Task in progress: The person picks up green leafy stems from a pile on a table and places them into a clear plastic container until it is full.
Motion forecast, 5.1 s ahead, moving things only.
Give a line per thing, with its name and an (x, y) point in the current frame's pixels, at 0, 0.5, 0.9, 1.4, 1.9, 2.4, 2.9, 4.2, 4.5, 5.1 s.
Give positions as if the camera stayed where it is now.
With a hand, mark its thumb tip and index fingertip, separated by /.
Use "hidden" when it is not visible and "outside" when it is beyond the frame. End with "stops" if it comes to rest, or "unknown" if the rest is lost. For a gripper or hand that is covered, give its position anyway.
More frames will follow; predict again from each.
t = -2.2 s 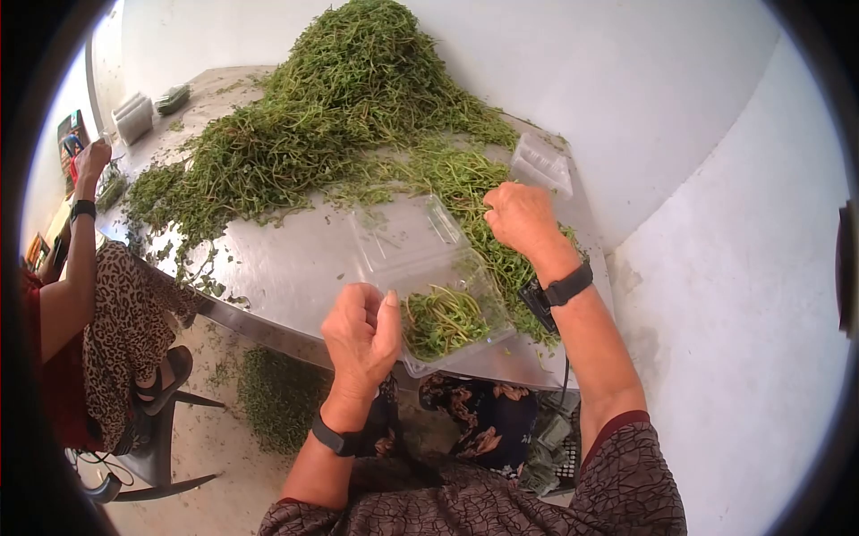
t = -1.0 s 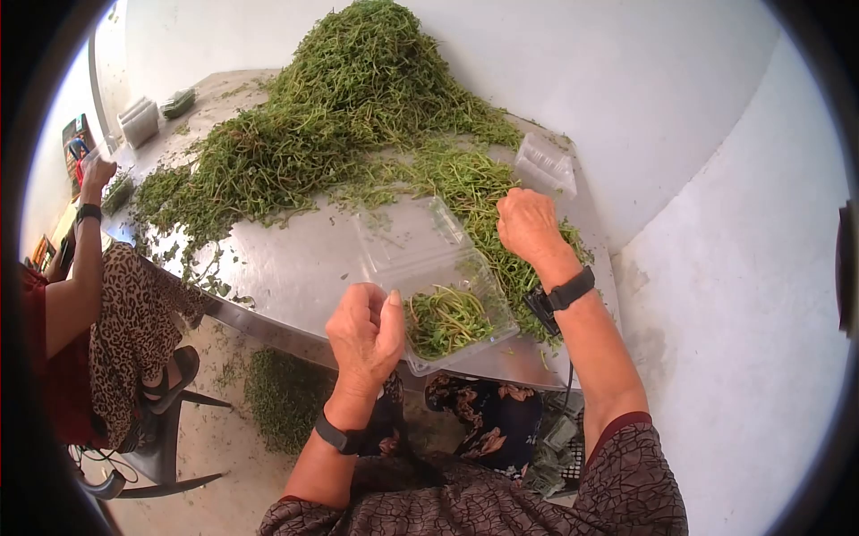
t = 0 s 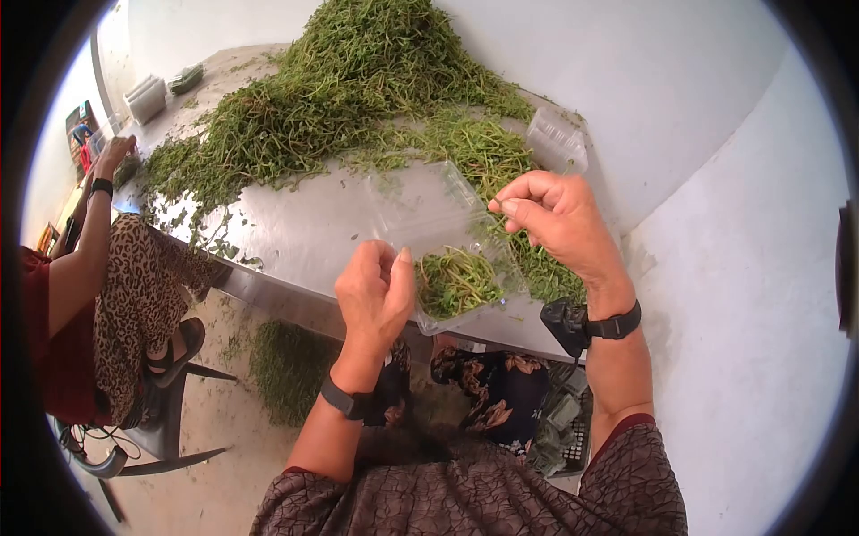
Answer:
green leafy stem: (489, 222) (488, 242) (449, 272) hidden hidden hidden hidden hidden hidden hidden
green leafy stem: hidden hidden hidden hidden hidden (564, 197) (495, 248) (498, 267) (491, 258) (482, 258)
right hand: (505, 202)/(495, 209) (506, 227)/(502, 226) (471, 271)/(462, 256) (545, 207)/(537, 206) (556, 191)/(557, 195) (574, 188)/(571, 190) (518, 244)/(518, 243) (523, 274)/(529, 275) (521, 268)/(528, 275) (515, 261)/(523, 268)

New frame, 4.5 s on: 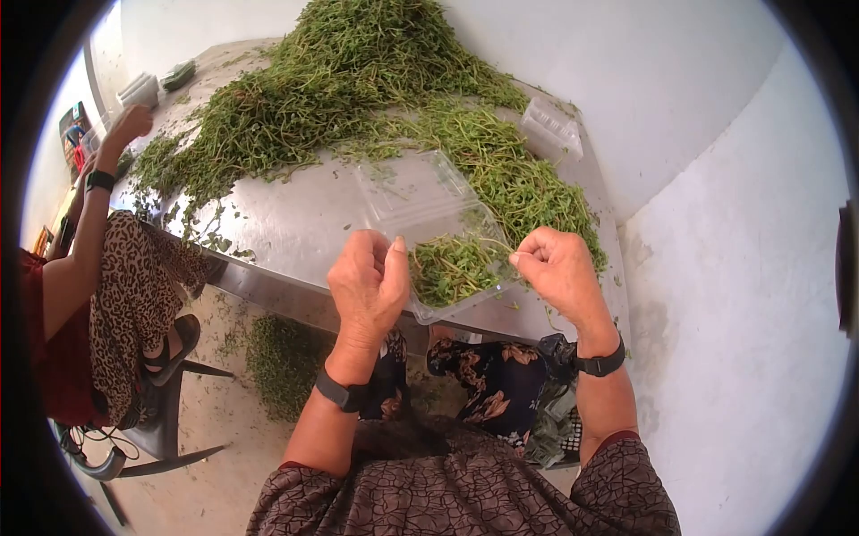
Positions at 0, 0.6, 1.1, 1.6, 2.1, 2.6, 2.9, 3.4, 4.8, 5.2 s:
green leafy stem: (486, 247) (477, 246) (467, 251) (468, 256) hidden hidden hidden hidden hidden hidden
green leafy stem: hidden hidden hidden hidden hidden hidden hidden (534, 226) (470, 282) (448, 282)
right hand: (516, 256)/(523, 263) (510, 249)/(518, 256) (492, 254)/(507, 266) (485, 261)/(504, 267) (556, 208)/(556, 210) (544, 212)/(540, 198) (547, 207)/(549, 213) (543, 217)/(543, 218) (490, 287)/(494, 288) (465, 293)/(461, 274)

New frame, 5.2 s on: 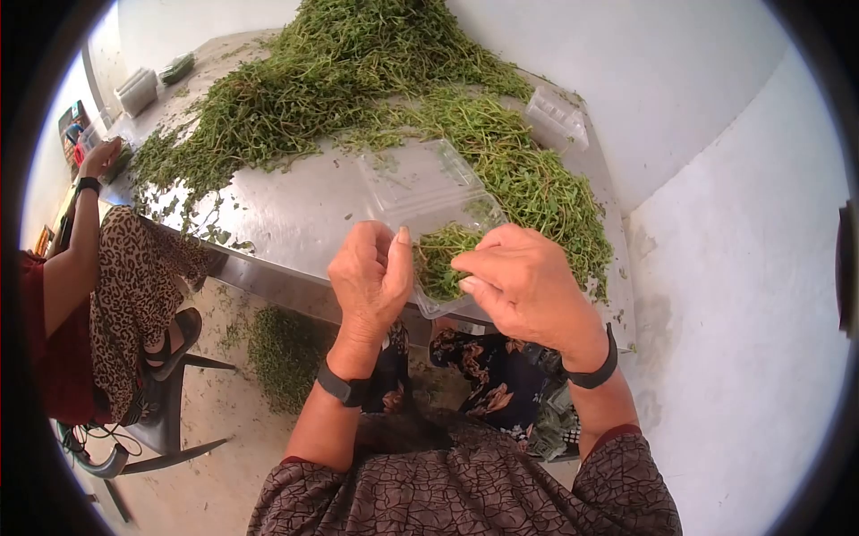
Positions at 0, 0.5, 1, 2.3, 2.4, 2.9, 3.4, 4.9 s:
clear plastic clamshell container: (436, 222) (436, 222) (436, 222) (436, 222) (436, 222) (426, 215) (424, 209) (424, 209)
left hand: (401, 232)/(388, 244) (401, 234)/(389, 244) (398, 230)/(389, 240) (403, 265)/(383, 240) (440, 292)/(417, 261) (410, 295)/(411, 272) (412, 283)/(428, 263) (382, 481)/(375, 441)
right hand: (470, 284)/(465, 265) (473, 261)/(476, 237) (481, 259)/(489, 247) (505, 307)/(517, 269) (504, 306)/(518, 268) (494, 301)/(501, 261) (495, 298)/(501, 258) (493, 297)/(495, 255)

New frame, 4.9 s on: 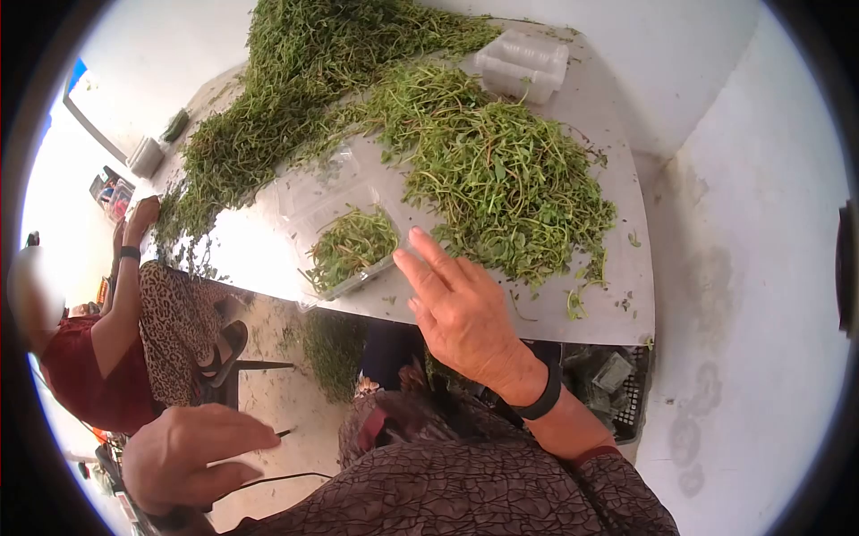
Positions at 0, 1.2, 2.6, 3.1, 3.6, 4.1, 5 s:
left hand: (260, 468)/(264, 438) (464, 195)/(470, 180) (288, 255)/(300, 233) (324, 289)/(318, 271) (339, 297)/(331, 266) (340, 305)/(324, 267) (339, 260)/(351, 226)

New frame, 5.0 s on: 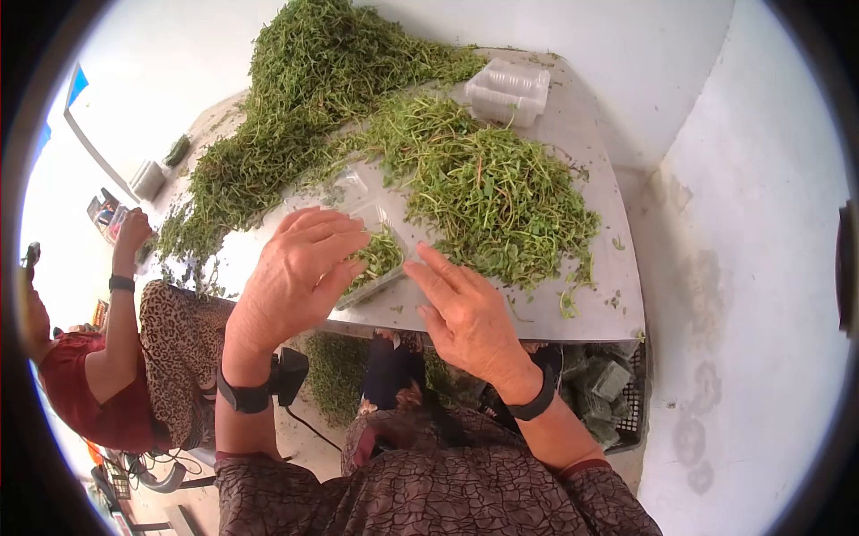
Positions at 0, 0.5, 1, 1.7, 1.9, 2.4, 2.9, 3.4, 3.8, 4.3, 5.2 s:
green leafy stem: hidden hidden hidden hidden hidden hidden (510, 171) (508, 176) (440, 205) (357, 232) (337, 266)
left hand: (353, 269)/(363, 238) (293, 270)/(287, 252) (301, 252)/(311, 241) (311, 254)/(318, 255) stops
right hand: (432, 305)/(414, 264) (432, 307)/(414, 266) (431, 307)/(413, 267) (512, 187)/(499, 171) (495, 172)/(478, 161) (492, 166)/(487, 170) (520, 164)/(521, 165) (528, 168)/(530, 169) (462, 196)/(464, 196) (392, 233)/(393, 235) (358, 272)/(367, 276)

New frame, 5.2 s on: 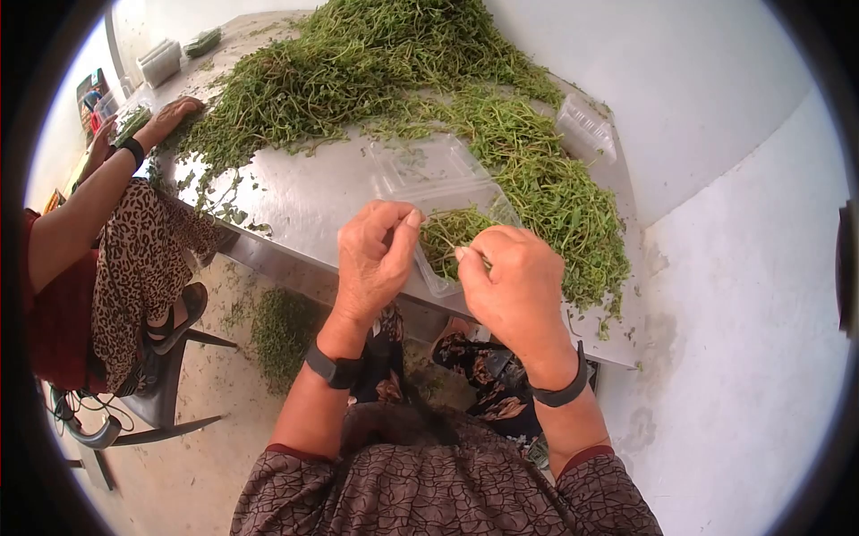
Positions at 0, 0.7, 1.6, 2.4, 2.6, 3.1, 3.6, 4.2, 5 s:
green leafy stem: (444, 239) (431, 252) hidden hidden hidden hidden hidden hidden hidden
green leafy stem: hidden hidden hidden hidden hidden (570, 192) (457, 236) (434, 253) hidden
right hand: (471, 253)/(480, 260) (441, 269)/(451, 271) (580, 177)/(585, 176) (576, 185)/(577, 190) (584, 184)/(583, 187) (586, 187)/(579, 192) (477, 240)/(480, 244) (448, 262)/(447, 250) (595, 208)/(593, 195)

